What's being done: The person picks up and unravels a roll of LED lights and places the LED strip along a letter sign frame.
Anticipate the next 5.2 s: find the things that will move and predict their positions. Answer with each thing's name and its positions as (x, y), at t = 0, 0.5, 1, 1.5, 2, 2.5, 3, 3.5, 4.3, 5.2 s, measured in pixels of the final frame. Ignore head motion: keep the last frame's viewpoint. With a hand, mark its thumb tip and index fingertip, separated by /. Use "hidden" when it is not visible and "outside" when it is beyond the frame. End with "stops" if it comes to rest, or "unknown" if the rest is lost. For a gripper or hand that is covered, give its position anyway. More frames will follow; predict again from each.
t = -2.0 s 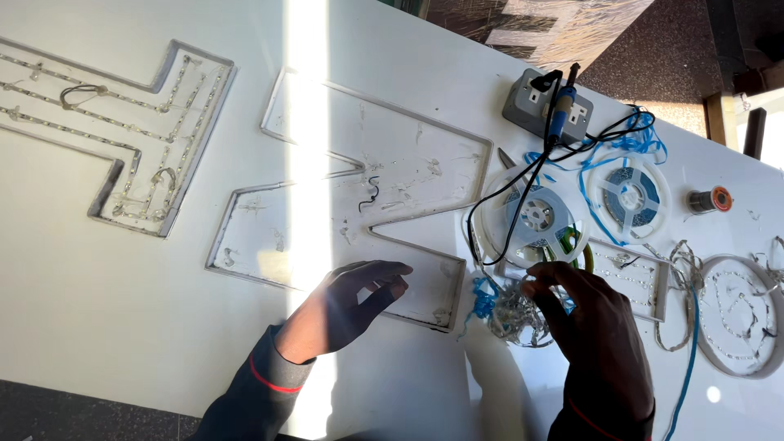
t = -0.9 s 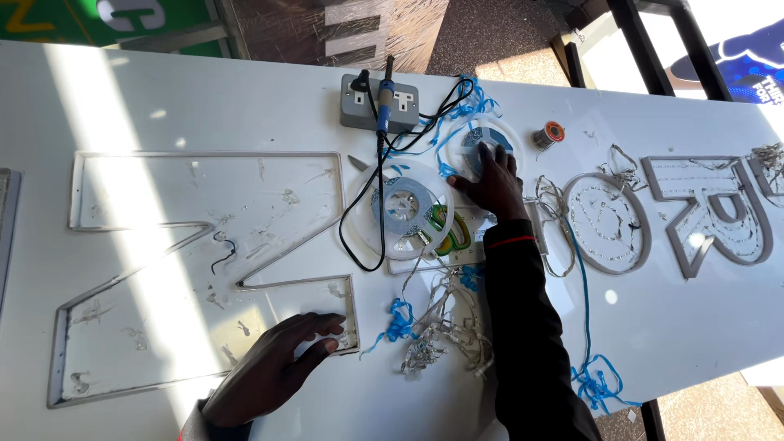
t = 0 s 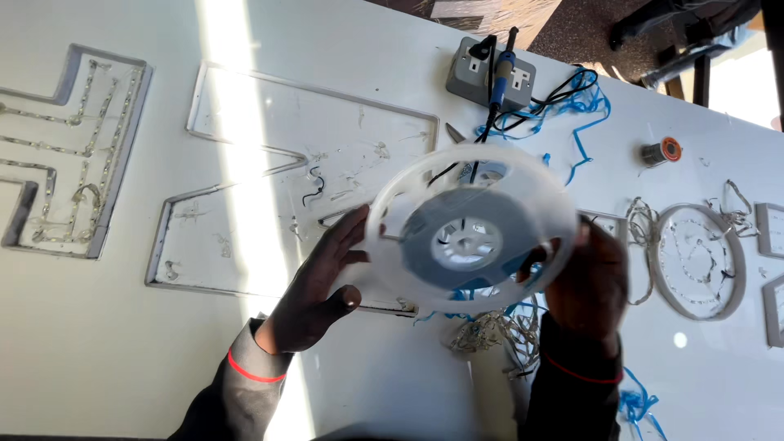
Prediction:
white plastic LED strip reel: (468, 233) (295, 242) (241, 250) (236, 245) stops
white LED strip with blue backing: hidden (365, 232) (365, 205) (350, 231) (353, 229) (361, 225) (357, 220) (340, 214) (362, 212) (365, 206)
left hand: (354, 296)/(365, 207) (266, 233)/(250, 203) (279, 253)/(233, 201) (243, 210)/(260, 225) (332, 238)/(342, 225) (334, 252)/(334, 204) (315, 238)/(313, 197) (357, 259)/(356, 240) (334, 273)/(354, 233) (350, 298)/(385, 235)
right hand: (576, 235)/(557, 248) (397, 271)/(387, 257) (514, 291)/(494, 276) (428, 244)/(416, 241) (368, 247)/(351, 220) (353, 254)/(350, 245) (373, 239)/(367, 243) (349, 258)/(340, 267) (363, 254)/(356, 240) (383, 239)/(383, 247)

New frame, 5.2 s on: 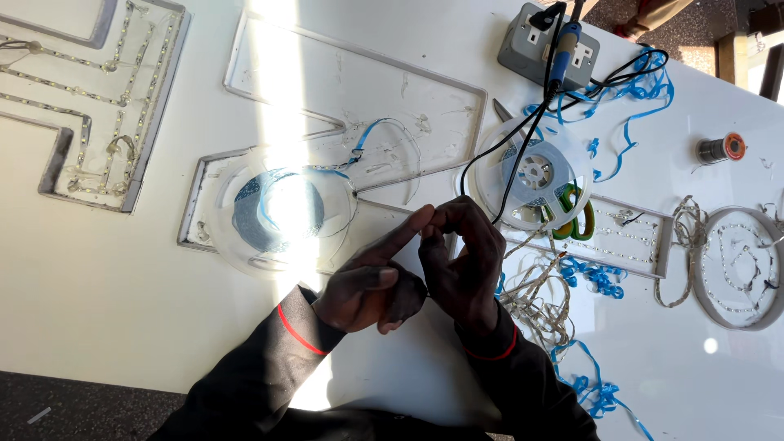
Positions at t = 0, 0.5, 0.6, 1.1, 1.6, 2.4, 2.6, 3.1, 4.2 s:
white LED strip with blue backing: (414, 184) (417, 172) (417, 172) (417, 172) (414, 189) (375, 193) (373, 188) (377, 191) (389, 195)
left hand: (391, 278)/(430, 215) (323, 240)/(374, 186) (298, 232)/(342, 176) (383, 219)/(382, 189) (384, 215)/(392, 198) (377, 222)/(385, 212) (383, 220)/(391, 210) (389, 223)/(398, 224) (385, 225)/(387, 218)
right hand: (430, 220)/(429, 228) (505, 220)/(495, 243) (536, 207)/(522, 235) (504, 181)/(503, 170) (412, 206)/(406, 210) (387, 224)/(380, 221) (396, 219)/(389, 216) (403, 218)/(400, 220) (395, 217)/(399, 204)

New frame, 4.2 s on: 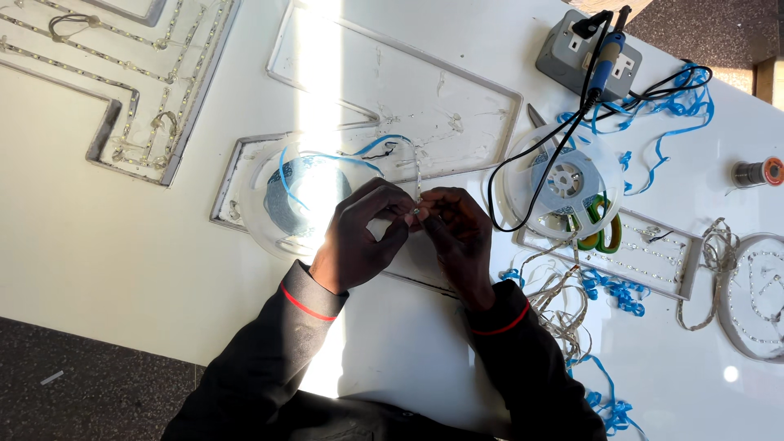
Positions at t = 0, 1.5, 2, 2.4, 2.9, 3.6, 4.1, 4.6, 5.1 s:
white plastic LED strip reel: (306, 196) (306, 196) (306, 196) (306, 196) (306, 196) (319, 214) (424, 316) (447, 348) (447, 348)
white LED strip with blue backing: (418, 186) (421, 184) (420, 186) (300, 161) (416, 187) (398, 221) (446, 208) (562, 270) (267, 289)
left hand: (409, 216)/(413, 209) (402, 216)/(384, 178) (404, 216)/(395, 183) (179, 175)/(164, 174) (373, 237)/(379, 232) (349, 299)/(329, 195) (428, 430)/(442, 338) (318, 303)/(316, 280) (242, 269)/(256, 264)
right hand: (419, 210)/(424, 198) (417, 222)/(413, 212) (424, 215)/(420, 217) (761, 195)/(751, 188) (379, 255)/(371, 217) (424, 220)/(411, 225) (480, 202)/(469, 210) (618, 289)/(599, 258) (316, 280)/(308, 284)

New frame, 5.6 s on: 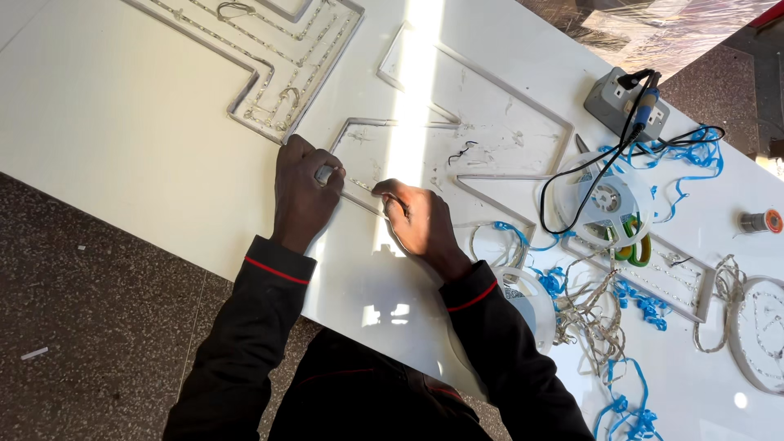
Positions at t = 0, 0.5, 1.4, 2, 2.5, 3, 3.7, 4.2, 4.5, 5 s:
white LED strip with blue backing: (363, 186) (356, 187) (420, 213) (431, 220) (448, 229) (464, 242) (479, 251) (493, 249) (488, 253) (501, 254)
left hand: (339, 171)/(337, 172) (331, 173)/(321, 145) (388, 221)/(373, 191) (415, 253)/(409, 192) (432, 258)/(431, 212) (473, 272)/(467, 237) (467, 286)/(472, 245) (480, 254)/(478, 247) (486, 247)/(475, 244) (485, 246)/(486, 231)
right hand: (388, 202)/(375, 194) (387, 202)/(367, 197) (449, 225)/(440, 216) (456, 238)/(459, 238) (487, 251)/(496, 261) (478, 255)/(493, 271) (544, 289)/(547, 284) (515, 258)/(519, 241) (505, 262)/(507, 265) (531, 267)/(534, 272)

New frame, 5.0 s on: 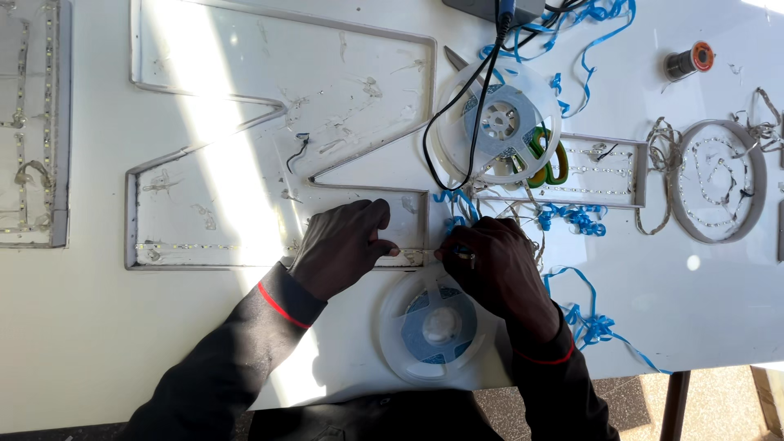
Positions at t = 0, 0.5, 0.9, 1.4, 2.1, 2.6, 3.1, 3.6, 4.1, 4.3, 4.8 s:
white LED strip with blue backing: (407, 250) (411, 249) (413, 248) (411, 246) (415, 240) (421, 223) (431, 209) (438, 185) (428, 194) (424, 197) (419, 196)
left hand: (388, 245)/(382, 229) (400, 247)/(397, 230) (402, 248)/(403, 251) (404, 250)/(407, 255) (397, 253)/(405, 258) (415, 222)/(416, 206) (417, 217)/(416, 220) (407, 206)/(414, 205) (410, 207)/(411, 208) (404, 201)/(403, 205) (395, 220)/(411, 211)
right hand: (443, 253)/(449, 256) (444, 251)/(445, 250) (426, 239)/(427, 237) (419, 227)/(417, 224) (406, 209)/(414, 208) (438, 201)/(429, 190) (504, 151)/(494, 153) (504, 184)/(482, 182) (437, 212)/(427, 203) (442, 204)/(437, 204) (433, 200)/(427, 198)

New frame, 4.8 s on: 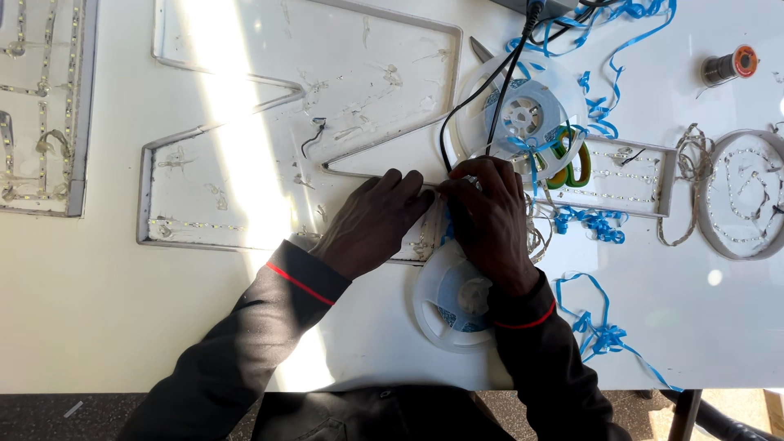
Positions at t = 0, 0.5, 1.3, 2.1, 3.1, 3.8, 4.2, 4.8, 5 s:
white LED strip with blue backing: (432, 187) (444, 184) (439, 194) (432, 187) (445, 156) (425, 178) (420, 182) (405, 186) (398, 187)
left hand: (407, 211)/(424, 203) (426, 192)/(429, 196) (442, 198)/(423, 191) (434, 195)/(432, 190) (439, 165)/(450, 120) (411, 188)/(416, 174) (411, 192)/(411, 179) (381, 194)/(382, 186) (364, 179)/(372, 174)
right hand: (447, 192)/(441, 190) (451, 193)/(445, 194) (448, 188)/(443, 191) (429, 236)/(426, 224) (435, 193)/(438, 196) (434, 200)/(432, 200) (433, 197)/(428, 201) (443, 219)/(426, 205) (444, 223)/(424, 205)

